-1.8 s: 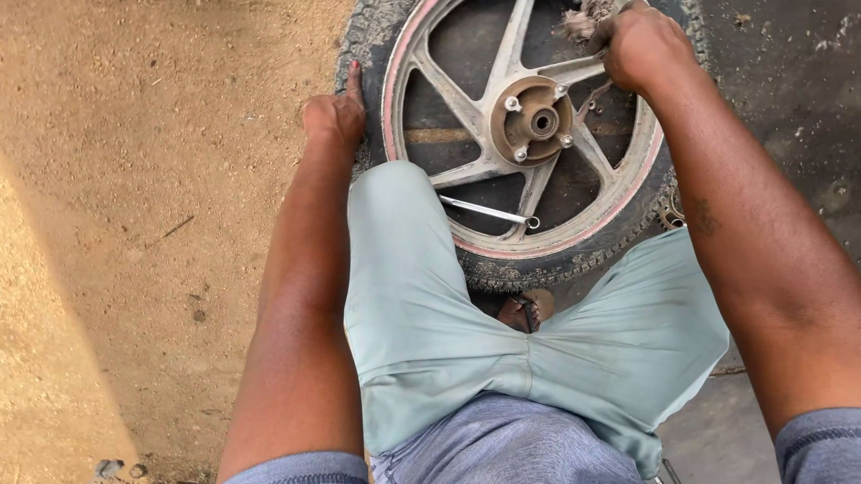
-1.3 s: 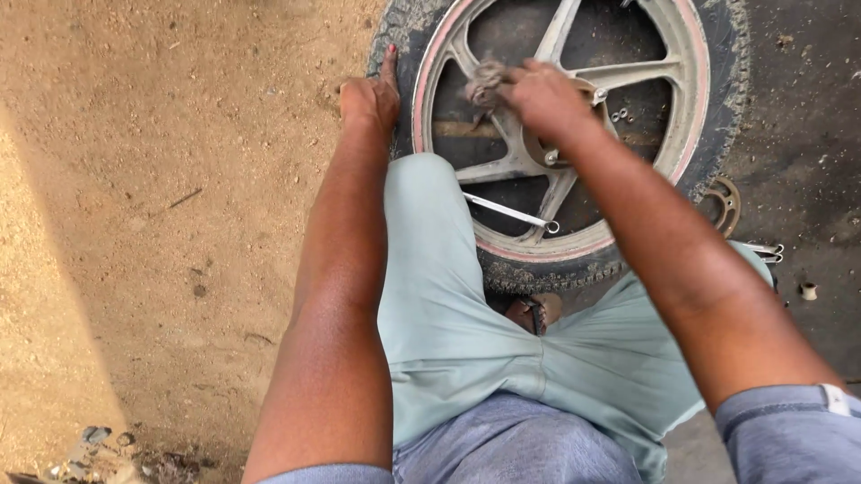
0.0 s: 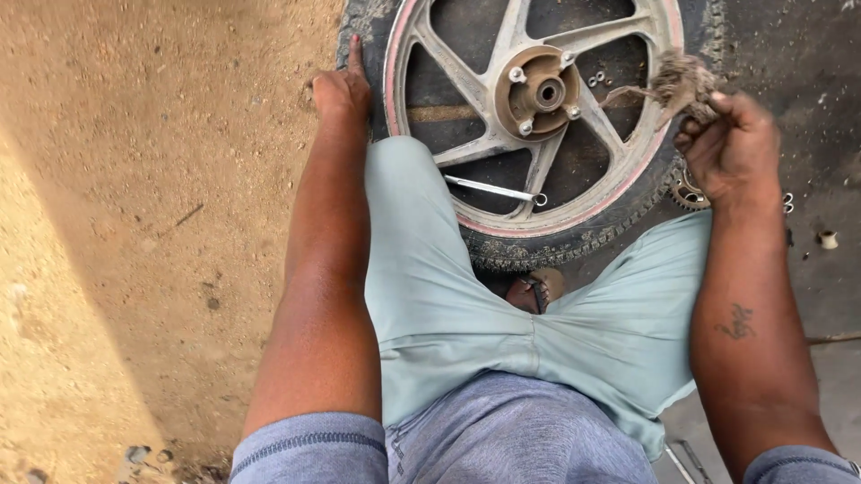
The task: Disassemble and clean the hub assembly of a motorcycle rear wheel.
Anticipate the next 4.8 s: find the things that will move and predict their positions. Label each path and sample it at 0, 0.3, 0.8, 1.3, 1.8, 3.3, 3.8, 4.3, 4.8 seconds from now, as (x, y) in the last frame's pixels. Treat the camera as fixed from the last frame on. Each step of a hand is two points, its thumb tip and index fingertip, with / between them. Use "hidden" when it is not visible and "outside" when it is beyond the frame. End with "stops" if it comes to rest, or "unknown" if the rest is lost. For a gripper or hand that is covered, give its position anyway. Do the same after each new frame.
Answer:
dirty cleaning rag: (683, 85) (800, 66) (606, 167) (638, 172) (638, 174) (660, 202) (672, 187) (663, 171) (723, 172)
sprocket carrier hub with four studs: (540, 93) (540, 93) (541, 108) (542, 108) (554, 111) (600, 138) (592, 121) (577, 119) (526, 78)
left hand: (346, 105)/(354, 45) (343, 98)/(347, 40) (526, 142)/(522, 43) (541, 157)/(552, 66) (556, 124)/(591, 70) (568, 131)/(568, 140) (592, 155)/(583, 135) (567, 156)/(563, 134) (526, 119)/(531, 116)
right hand: (713, 109)/(706, 105) (820, 103)/(809, 76) (638, 161)/(641, 153) (664, 176)/(670, 165) (659, 179)/(661, 171) (678, 143)/(650, 138) (721, 132)/(678, 149) (702, 139)/(693, 130) (779, 136)/(758, 131)

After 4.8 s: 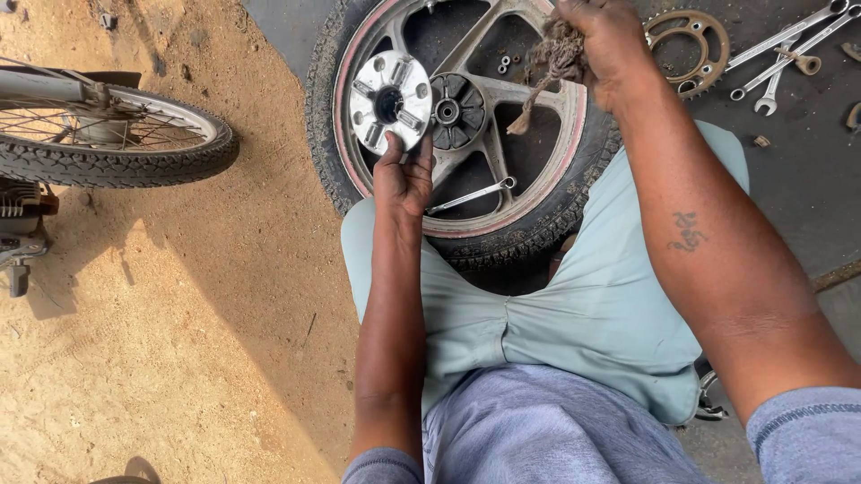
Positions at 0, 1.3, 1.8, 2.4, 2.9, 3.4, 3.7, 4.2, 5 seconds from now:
dirty cleaning rag: (558, 56) (519, 115) (487, 152) (484, 151) hidden hidden hidden hidden hidden
sprocket carrier hub with four studs: (390, 104) (430, 92) (477, 102) (481, 102) (557, 148) (564, 164) (572, 163) (559, 165) (541, 157)
left hand: (390, 130)/(405, 125) (431, 139)/(414, 121) (463, 152)/(449, 125) (464, 148)/(451, 120) (481, 221)/(486, 201) (477, 251)/(468, 224) (473, 243)/(467, 230) (460, 235)/(459, 226) (441, 226)/(440, 211)
right hand: outside/(555, 7) (524, 135)/(476, 83) (498, 176)/(491, 121) (491, 178)/(492, 123) (475, 147)/(451, 132) (502, 170)/(479, 154) (540, 178)/(519, 162) (545, 192)/(526, 172) (545, 201)/(526, 176)

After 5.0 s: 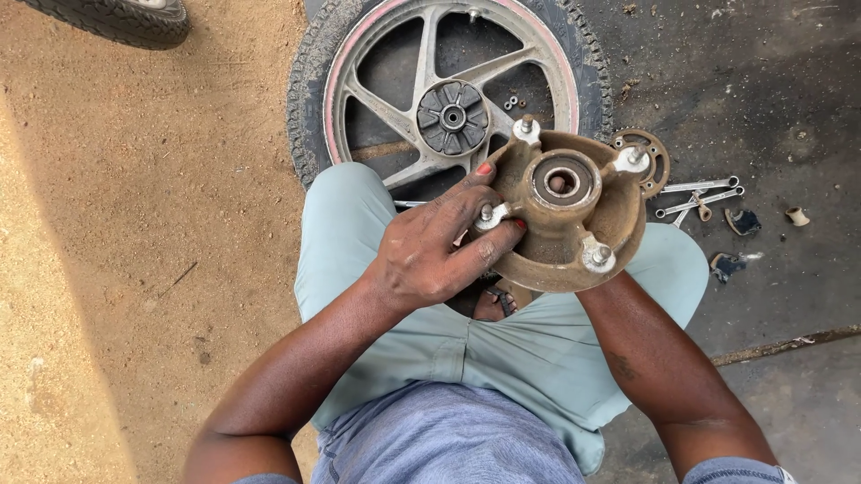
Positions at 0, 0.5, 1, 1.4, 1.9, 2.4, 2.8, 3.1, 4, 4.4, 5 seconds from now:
dirty cleaning rag: hidden hidden (506, 198) (494, 208) (492, 216) (473, 217) (560, 131) (609, 119) (601, 125) (598, 127) (606, 152)
sprocket carrier hub with four studs: (565, 208) (562, 202) (509, 132) (513, 154) (511, 160) (480, 161) (499, 157) (573, 181) (545, 136) (479, 133) (480, 127)
left hand: (498, 236)/(513, 222) (497, 227)/(517, 216) (484, 162)/(466, 128) (487, 183)/(467, 145) (491, 184)/(477, 153) (462, 183)/(454, 158) (473, 181)/(457, 146) (534, 244)/(546, 185) (524, 172)/(502, 133) (464, 150)/(436, 132) (461, 150)/(437, 133)
right hand: (519, 245)/(515, 216) (501, 211)/(501, 168) (498, 214)/(507, 145) (501, 227)/(505, 183) (493, 236)/(501, 191) (474, 248)/(476, 183) (525, 159)/(583, 83) (580, 154)/(644, 101) (542, 153)/(586, 97) (598, 111)/(613, 83) (618, 121)/(604, 126)

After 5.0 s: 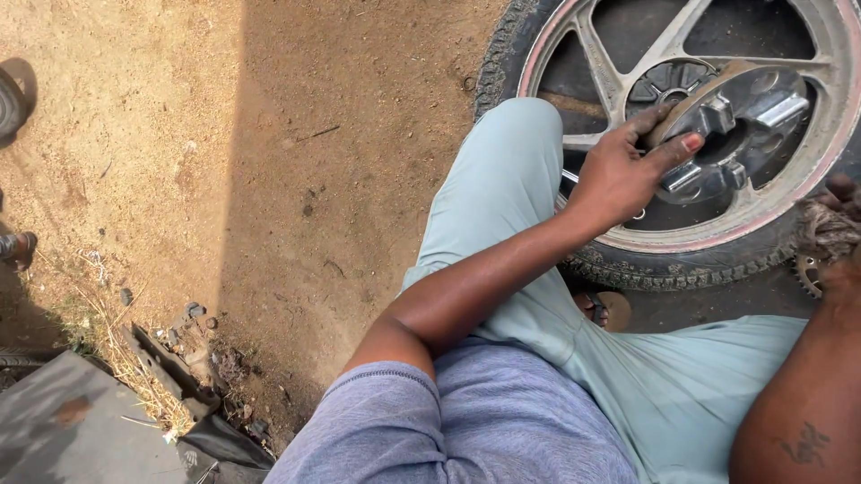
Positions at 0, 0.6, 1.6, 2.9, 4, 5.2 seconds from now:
dirty cleaning rag: (826, 226) outside (824, 204) outside hidden (810, 201)
sprocket carrier hub with four studs: (727, 132) (761, 148) (725, 183) (734, 194) hidden (680, 95)
left hand: (692, 148)/(662, 116) (691, 145)/(697, 103) (674, 215)/(714, 222) (668, 227)/(698, 236) (768, 177)/(805, 141) (627, 144)/(661, 129)
right hand: outside/(847, 196) (855, 188)/outside outside outside (745, 96)/(775, 88) (828, 164)/(840, 157)

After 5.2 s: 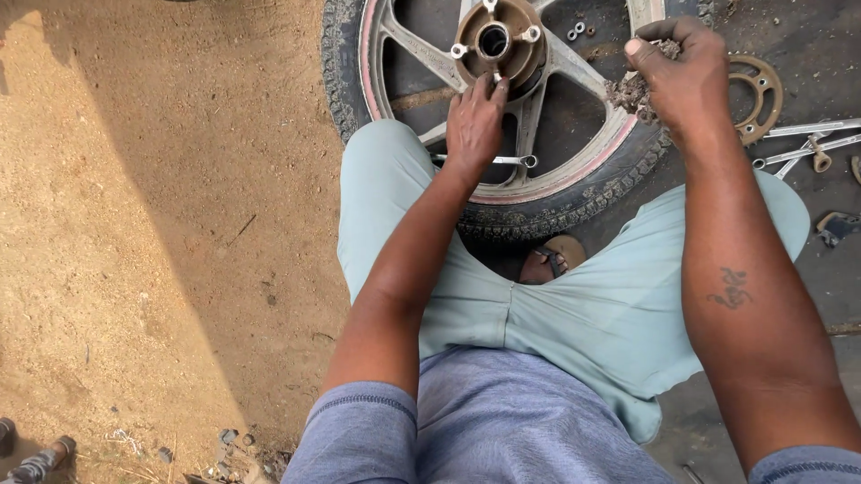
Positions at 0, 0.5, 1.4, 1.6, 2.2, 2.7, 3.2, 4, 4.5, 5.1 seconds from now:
dirty cleaning rag: (638, 86) (629, 88) (621, 94) (624, 89) (613, 94) (612, 97) (633, 84) (538, 133) (517, 192) (529, 193)
sprocket carrier hub with four studs: (498, 43) (501, 48) (510, 55) (514, 46) (507, 59) (511, 67) (510, 64) (505, 58) stops
toothed chain sprocket: (744, 100) (744, 100) (744, 100) (744, 100) (744, 100) (744, 100) (744, 100) (744, 100) (744, 100) (804, 21)
left hand: (480, 106)/(501, 79) (512, 61)/(471, 13) (509, 64)/(499, 11) (514, 60)/(498, 13) (498, 60)/(506, 24) (499, 62)/(497, 44) (505, 62)/(501, 35) (528, 155)/(522, 141) (506, 222)/(520, 183) (517, 228)/(528, 187)
right hand: (631, 49)/(640, 36) (621, 54)/(632, 43) (610, 66)/(623, 51) (612, 64)/(627, 50) (602, 68)/(614, 55) (599, 69)/(610, 56) (628, 45)/(650, 27) (617, 44)/(609, 11) (728, 146)/(730, 160) (860, 3)/(836, 16)

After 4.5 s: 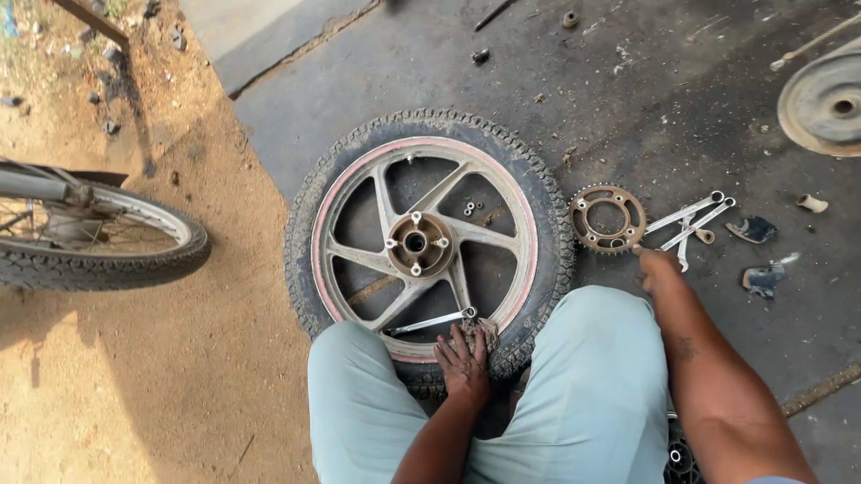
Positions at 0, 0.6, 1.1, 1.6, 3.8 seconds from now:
dirty cleaning rag: (478, 335) (487, 333) (487, 335) (486, 337) outside
toothed chain sprocket: (607, 218) (603, 165) (407, 12) hidden hidden
left hand: (478, 365)/(476, 327) (489, 368)/(484, 328) (486, 369)/(484, 329) (485, 368)/(484, 333) outside
right hand: (633, 242)/(644, 251) (632, 146)/(625, 155) (483, 65)/(473, 77) (467, 300)/(470, 269) outside

